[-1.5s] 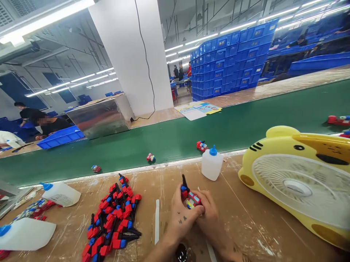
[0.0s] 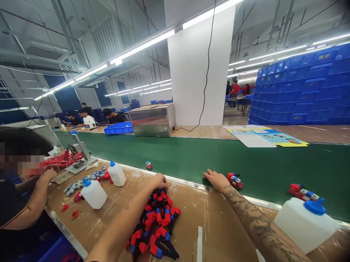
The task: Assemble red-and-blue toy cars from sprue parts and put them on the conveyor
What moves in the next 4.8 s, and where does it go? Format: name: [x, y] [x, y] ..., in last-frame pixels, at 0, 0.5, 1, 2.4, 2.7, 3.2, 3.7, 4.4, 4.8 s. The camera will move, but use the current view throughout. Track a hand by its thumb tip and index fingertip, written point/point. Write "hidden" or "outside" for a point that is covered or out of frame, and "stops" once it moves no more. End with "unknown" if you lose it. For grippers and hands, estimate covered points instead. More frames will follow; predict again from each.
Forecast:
red-and-blue toy car body: [220, 191] [228, 213] [270, 257] outside outside [282, 261] [246, 206] [237, 183] [237, 183]
red-and-blue toy part with black rod: hidden [174, 181] [201, 220] outside [263, 252] [271, 239] [250, 197] [234, 177] [234, 177]
left hand: [168, 184]/[167, 182] [174, 187]/[178, 186] [193, 227]/[196, 217] outside [243, 256]/[241, 236] outside/[256, 231] [245, 216]/[242, 202] [228, 189]/[222, 172] [177, 209]/[178, 203]
right hand: [211, 179]/[205, 177] [225, 220]/[221, 205] outside/[250, 237] outside/[257, 243] outside/[250, 244] [254, 261]/[253, 243] [270, 249]/[256, 237] [261, 251]/[252, 247] [219, 219]/[219, 223]

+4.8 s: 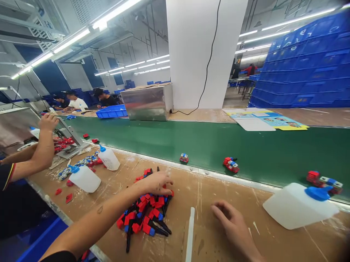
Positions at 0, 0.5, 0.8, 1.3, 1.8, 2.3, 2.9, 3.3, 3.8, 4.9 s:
red-and-blue toy car body: [184, 158] [186, 161] [216, 188] [292, 252] outside [319, 254] outside [297, 254] [288, 248] [256, 204]
red-and-blue toy part with black rod: hidden hidden hidden [202, 204] [201, 209] outside [228, 258] [235, 224] [235, 214] [222, 183]
left hand: [170, 192]/[171, 186] [175, 199]/[174, 199] [190, 211]/[191, 205] [199, 221]/[204, 221] [198, 215]/[200, 214] outside outside/[236, 253] [242, 238]/[237, 217] [261, 245]/[244, 213] [228, 189]/[223, 178]
right hand: [212, 202]/[211, 205] [186, 158]/[188, 157] [217, 189]/[219, 183] [270, 236]/[249, 212] [274, 245]/[261, 223] [273, 237]/[262, 217] [269, 250]/[257, 223] [257, 247]/[252, 221] [250, 239]/[255, 227] [242, 233]/[243, 234]

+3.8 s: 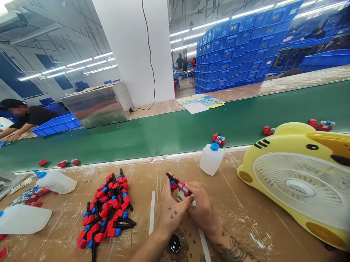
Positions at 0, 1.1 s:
red-and-blue toy car body: [183, 191] [166, 171]
red-and-blue toy part with black rod: [174, 183] [161, 164]
left hand: [190, 196]/[182, 179] [163, 167]/[164, 159]
right hand: [183, 195]/[183, 186] [182, 194]/[184, 194]

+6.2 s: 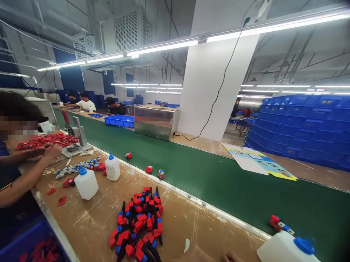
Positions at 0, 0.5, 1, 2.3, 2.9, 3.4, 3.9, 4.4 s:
red-and-blue toy car body: [161, 174] [161, 174] [189, 193] outside outside outside outside [246, 249]
red-and-blue toy part with black rod: hidden hidden hidden outside outside outside [231, 251] [239, 231]

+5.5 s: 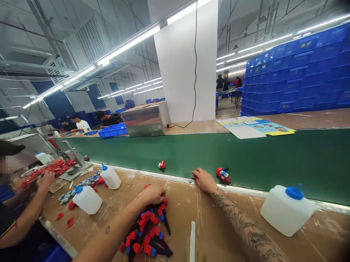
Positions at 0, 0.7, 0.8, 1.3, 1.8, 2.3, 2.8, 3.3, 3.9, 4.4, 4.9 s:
red-and-blue toy car body: [195, 175] [238, 235] [243, 240] [265, 252] [267, 243] [266, 241] [253, 247] [247, 235] [237, 198] [231, 178] [231, 178]
red-and-blue toy car body: [162, 166] [162, 166] [162, 166] [162, 166] [162, 166] [162, 166] [162, 166] [162, 166] [162, 166] [162, 166] [197, 174]
red-and-blue toy part with black rod: [165, 200] [183, 206] [193, 211] [197, 211] outside outside [231, 236] [237, 216] [228, 169] [228, 173] [228, 173]
left hand: [164, 201]/[163, 199] [183, 229]/[188, 231] [182, 233]/[189, 236] [188, 211]/[185, 209] outside outside [219, 244]/[212, 219] [243, 245]/[230, 213] [228, 173]/[223, 169] [169, 188]/[169, 185] [165, 197]/[163, 191]
right hand: [196, 178]/[190, 173] [234, 239]/[228, 213] [235, 244]/[230, 219] [243, 243]/[233, 227] [253, 236]/[238, 216] [250, 244]/[240, 222] [241, 261]/[233, 231] [236, 242]/[233, 226] [229, 242]/[227, 237] [217, 221]/[216, 220] [200, 172]/[201, 171]

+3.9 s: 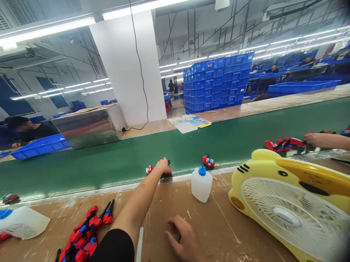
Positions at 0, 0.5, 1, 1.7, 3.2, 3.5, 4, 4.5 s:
red-and-blue toy car body: [166, 191] [165, 173] stops
red-and-blue toy car body: [149, 170] [149, 170] [145, 176] [166, 230] [178, 224] [180, 223] [172, 232] [170, 229]
red-and-blue toy part with black rod: hidden hidden [109, 207] [140, 201] outside outside [150, 243] [163, 220]
left hand: [171, 166]/[169, 163] [117, 202]/[117, 199] [112, 215]/[112, 208] [118, 219]/[127, 208] outside outside [150, 255]/[152, 231] [162, 230]/[167, 214]
right hand: [168, 232]/[167, 227] [159, 216]/[160, 215] [149, 173]/[151, 171] [186, 217]/[178, 208] [183, 220]/[177, 207] [184, 221]/[177, 207] [177, 242]/[171, 217] [171, 245]/[169, 219]

